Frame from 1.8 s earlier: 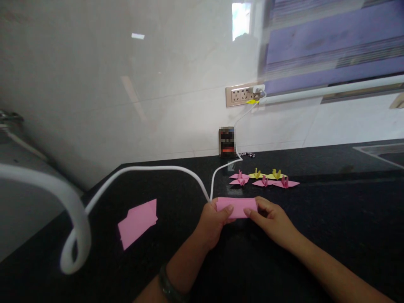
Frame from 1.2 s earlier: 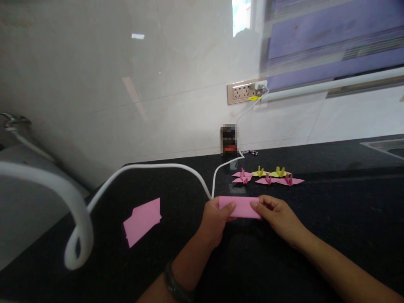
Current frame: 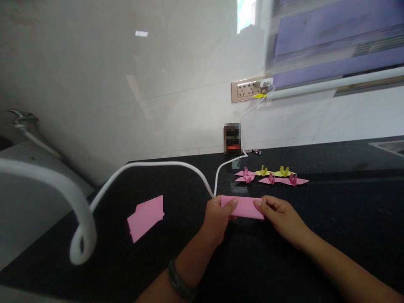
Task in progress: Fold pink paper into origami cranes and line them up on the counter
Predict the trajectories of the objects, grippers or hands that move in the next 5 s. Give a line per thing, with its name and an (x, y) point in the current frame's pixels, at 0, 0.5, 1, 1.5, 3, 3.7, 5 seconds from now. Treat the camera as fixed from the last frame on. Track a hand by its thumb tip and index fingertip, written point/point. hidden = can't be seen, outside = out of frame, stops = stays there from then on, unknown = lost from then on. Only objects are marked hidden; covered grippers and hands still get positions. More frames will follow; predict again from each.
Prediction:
folded pink paper: (242, 207) (242, 207) (243, 207) (243, 207) (248, 220) (249, 224) (252, 216)
left hand: (236, 199)/(237, 202) (237, 199)/(237, 202) (236, 199)/(236, 202) (237, 200)/(237, 203) (246, 211)/(245, 203) (246, 215)/(251, 215) (245, 210)/(248, 215)
right hand: (258, 202)/(265, 215) (258, 203)/(262, 215) (258, 202)/(263, 215) (256, 205)/(255, 203) (255, 212)/(254, 218) (256, 216)/(253, 221) (253, 211)/(252, 204)

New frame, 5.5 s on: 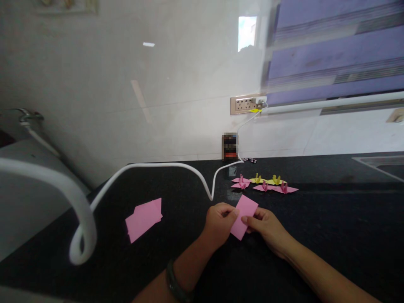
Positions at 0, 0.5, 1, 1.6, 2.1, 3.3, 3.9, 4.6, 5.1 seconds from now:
folded pink paper: (244, 217) (239, 212) (245, 220) (244, 224) (241, 215) (233, 203) (232, 199) (232, 201) (238, 209)
left hand: (237, 211)/(240, 216) (235, 207)/(237, 212) (236, 210)/(228, 192) (240, 219)/(244, 220) (234, 210)/(237, 203) (221, 204)/(226, 207) (223, 204)/(226, 203) (222, 204)/(226, 205) (229, 205)/(231, 208)
right hand: (243, 218)/(239, 216) (248, 211)/(249, 218) (251, 211)/(252, 217) (249, 219)/(245, 224) (255, 216)/(247, 217) (255, 216)/(249, 215) (251, 215)/(248, 214) (257, 201)/(256, 200) (253, 205)/(251, 205)

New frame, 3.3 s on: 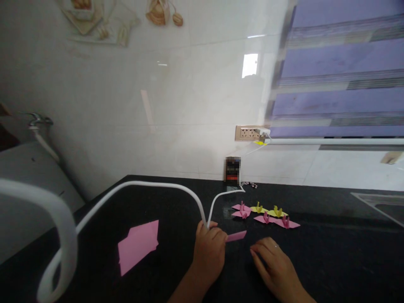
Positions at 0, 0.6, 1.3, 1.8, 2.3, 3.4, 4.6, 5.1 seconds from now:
folded pink paper: (234, 237) (233, 234) (233, 235) (239, 244) (233, 241) (243, 259) (241, 252) (244, 255)
left hand: (222, 237)/(227, 241) (224, 239)/(227, 237) (223, 238)/(227, 238) (230, 239)/(231, 242) (229, 233)/(238, 239) (226, 230)/(256, 255) (246, 250)/(246, 249) (243, 247)/(244, 248)
right hand: (256, 254)/(250, 252) (253, 253)/(249, 252) (258, 236)/(257, 233) (254, 241)/(252, 240) (253, 260)/(245, 255) (245, 257)/(247, 257) (248, 250)/(247, 253) (249, 249)/(246, 254)

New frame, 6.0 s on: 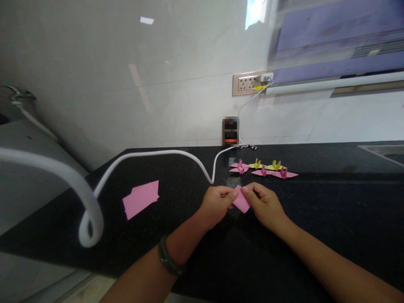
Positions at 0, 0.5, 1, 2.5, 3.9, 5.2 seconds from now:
left hand: (240, 192)/(243, 197) (239, 192)/(241, 199) (239, 193)/(241, 199) (228, 187)/(228, 190) (239, 197)/(237, 192) (239, 196)/(238, 202)

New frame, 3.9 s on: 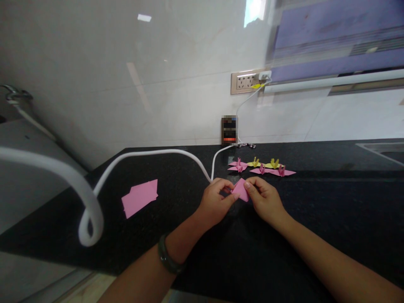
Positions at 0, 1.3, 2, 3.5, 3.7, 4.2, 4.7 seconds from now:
folded pink paper: (241, 190) (238, 194) (238, 195) (237, 200) (237, 197) (237, 187) (235, 185)
left hand: (237, 195)/(235, 190) (237, 194)/(236, 200) (236, 196)/(234, 203) (236, 194)/(236, 196) (233, 192)/(234, 194) (232, 188)/(230, 193) (236, 192)/(232, 195)
right hand: (248, 185)/(246, 191) (245, 188)/(242, 193) (244, 189)/(242, 194) (240, 193)/(239, 199) (238, 195)/(236, 196) stops

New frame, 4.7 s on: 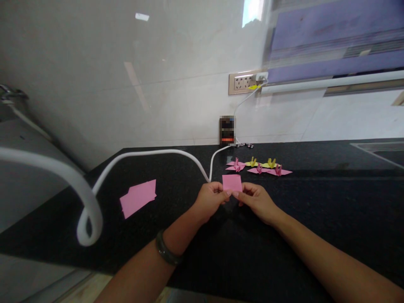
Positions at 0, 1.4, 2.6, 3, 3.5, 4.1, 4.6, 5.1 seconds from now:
folded pink paper: (232, 184) (236, 188) (240, 195) (245, 187) (240, 198) (231, 184) (237, 190) (235, 186)
left hand: (233, 191)/(229, 195) (234, 195)/(229, 199) (237, 202)/(230, 206) (235, 197)/(230, 200) (234, 197)/(232, 205) (230, 189)/(229, 195) (233, 193)/(231, 201) (227, 183)/(228, 189)
right hand: (236, 194)/(235, 195) (238, 190)/(237, 192) (238, 193)/(237, 187) (242, 185)/(241, 188) (238, 190)/(237, 193) (242, 183)/(241, 190) (248, 178)/(244, 182) (236, 194)/(236, 197)

